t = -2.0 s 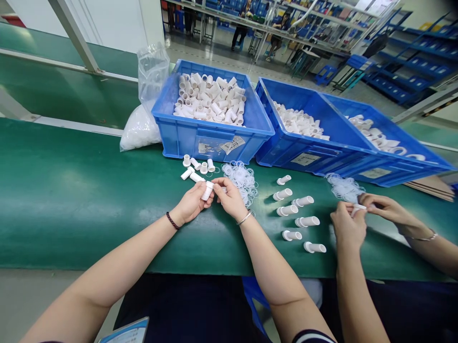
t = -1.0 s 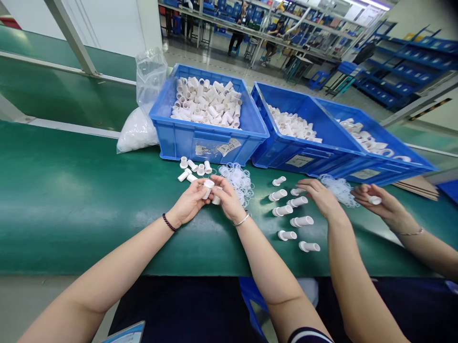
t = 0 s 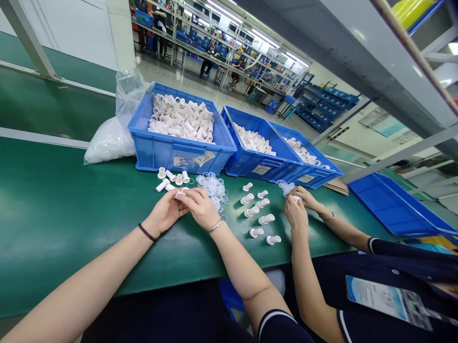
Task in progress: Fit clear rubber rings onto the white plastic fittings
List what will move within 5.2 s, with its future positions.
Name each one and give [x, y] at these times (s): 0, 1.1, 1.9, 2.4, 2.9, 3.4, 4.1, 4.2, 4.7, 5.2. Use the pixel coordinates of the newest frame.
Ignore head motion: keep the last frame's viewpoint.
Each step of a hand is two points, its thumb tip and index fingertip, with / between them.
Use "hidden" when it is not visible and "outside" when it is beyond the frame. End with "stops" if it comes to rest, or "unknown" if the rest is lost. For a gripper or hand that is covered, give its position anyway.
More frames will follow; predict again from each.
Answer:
white plastic fitting: [180, 193] [249, 186] stops
white plastic fitting: [185, 191] [255, 182] [251, 185] stops
white plastic fitting: [170, 188] [170, 188] [182, 195] [182, 197] [186, 202] [184, 197] [183, 198] [192, 192] [195, 194] [197, 195]
white plastic fitting: [162, 185] [162, 185] [162, 185] [162, 185] [162, 185] hidden hidden hidden [179, 194] [183, 193]
left hand: [180, 190]/[187, 191] [187, 198]/[189, 193] [183, 199]/[186, 191] [189, 202]/[186, 195] [190, 205]/[189, 202] [186, 192]/[185, 193] [186, 194]/[183, 192] [185, 194]/[182, 189] [180, 198]/[181, 189] [183, 192]/[182, 192]
right hand: [186, 202]/[176, 197] [259, 182]/[257, 178] [191, 194]/[191, 195] [193, 195]/[192, 198] [193, 196]/[191, 198] [191, 192]/[188, 192] [190, 192]/[186, 191] [200, 186]/[195, 187] [192, 192]/[190, 190] [191, 191]/[189, 192]

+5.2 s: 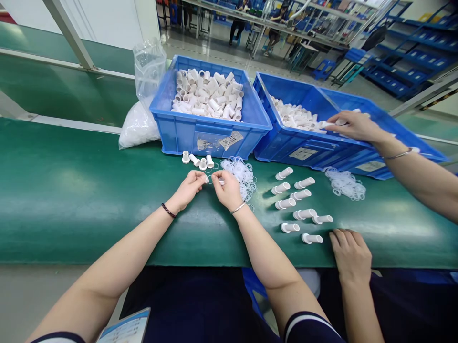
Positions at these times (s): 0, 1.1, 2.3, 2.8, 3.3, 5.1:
white plastic fitting: [221, 181] [219, 181] [207, 174] [269, 162] hidden hidden
white plastic fitting: [205, 179] [203, 184] [200, 170] [255, 160] hidden hidden
left hand: [206, 178]/[205, 177] [204, 174]/[208, 181] [205, 175]/[196, 168] [206, 178]/[202, 171] [185, 168]/[184, 160] [183, 159]/[179, 154]
right hand: [214, 176]/[213, 177] [210, 178]/[210, 177] [213, 179]/[218, 173] [263, 168]/[263, 167] [287, 171]/[288, 168] unknown

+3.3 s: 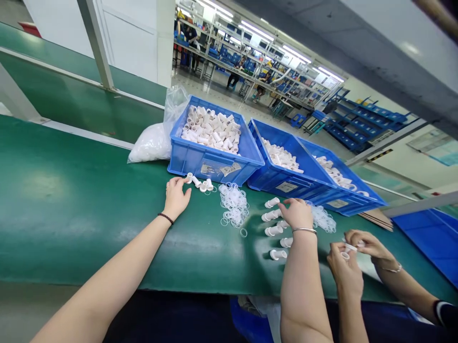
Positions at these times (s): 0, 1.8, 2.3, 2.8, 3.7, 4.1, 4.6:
handful of white plastic fittings: hidden hidden hidden hidden [208, 119] [225, 152] [209, 189]
left hand: [189, 188]/[188, 180] [190, 180]/[185, 174] [189, 180]/[184, 173] [189, 180]/[186, 174] [189, 179]/[185, 174] [208, 202]/[187, 170] [208, 211]/[200, 182]

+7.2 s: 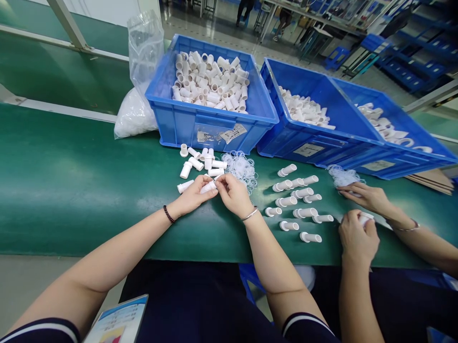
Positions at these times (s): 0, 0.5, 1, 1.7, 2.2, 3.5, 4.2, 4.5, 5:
white plastic fitting: [208, 188] [210, 192] [209, 182] [215, 180] [236, 191] [229, 185] [223, 188] [223, 187] [219, 182]
white plastic fitting: hidden hidden hidden hidden [217, 187] [213, 193] [209, 188] [212, 186] [209, 183]
left hand: [216, 189]/[213, 184] [217, 197]/[213, 188] [212, 182]/[209, 180] [206, 177]/[207, 178] [208, 198]/[220, 195] [217, 199]/[217, 192] [211, 179]/[211, 181] [211, 183]/[211, 179] [210, 183]/[217, 178]
right hand: [217, 184]/[214, 183] [217, 182]/[215, 185] [215, 181]/[211, 181] [227, 175]/[224, 174] [228, 191]/[230, 192] [219, 185]/[219, 186] [215, 186]/[213, 180] [213, 190]/[214, 183] [211, 192]/[217, 168]

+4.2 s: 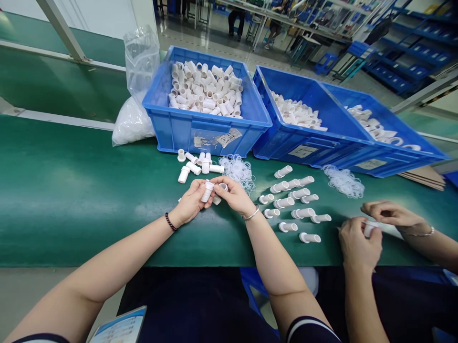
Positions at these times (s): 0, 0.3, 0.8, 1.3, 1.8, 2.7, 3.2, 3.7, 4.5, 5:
white plastic fitting: [220, 191] [221, 190] [216, 186] [209, 189] [226, 179] [277, 160] hidden hidden hidden hidden
white plastic fitting: [207, 191] [210, 190] [207, 186] [201, 186] [214, 178] [255, 187] [274, 190] hidden hidden hidden
left hand: [208, 182]/[208, 185] [208, 186]/[208, 183] [208, 187]/[214, 181] [212, 192]/[209, 171] [200, 185]/[202, 168] [209, 196]/[209, 172] [212, 199]/[212, 175] [213, 205]/[220, 201] [216, 209]/[214, 205] [208, 200]/[214, 190]
right hand: [212, 189]/[210, 184] [210, 193]/[211, 186] [208, 195]/[214, 172] [209, 197]/[207, 174] [219, 186]/[219, 170] [275, 164]/[281, 161] [270, 196]/[276, 191] [230, 201]/[231, 201] [229, 193]/[228, 193] [231, 184]/[231, 184]

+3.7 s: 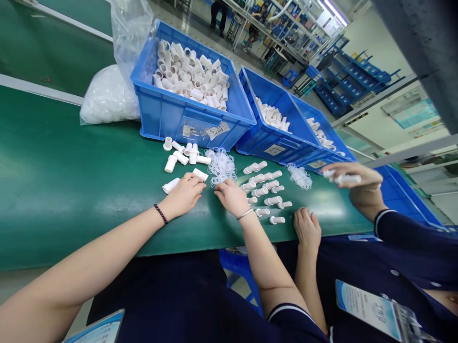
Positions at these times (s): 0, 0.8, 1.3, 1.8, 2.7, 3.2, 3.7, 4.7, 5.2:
white plastic fitting: hidden hidden [201, 184] [200, 184] [202, 182] [215, 177] [219, 177] [225, 178] [225, 177]
left hand: [203, 193]/[209, 190] [204, 198]/[202, 194] [197, 189]/[203, 180] [206, 187]/[202, 182] [203, 175]/[203, 180] [205, 179]/[205, 180] [196, 180]/[210, 168] [206, 183]/[200, 171] [205, 184]/[200, 172]
right hand: [217, 190]/[218, 190] [216, 183]/[215, 183] [218, 174]/[218, 174] [208, 181]/[207, 181] [209, 178]/[204, 176] [225, 171]/[220, 171] [215, 178]/[213, 178] [220, 175]/[217, 174] [219, 175]/[218, 175]

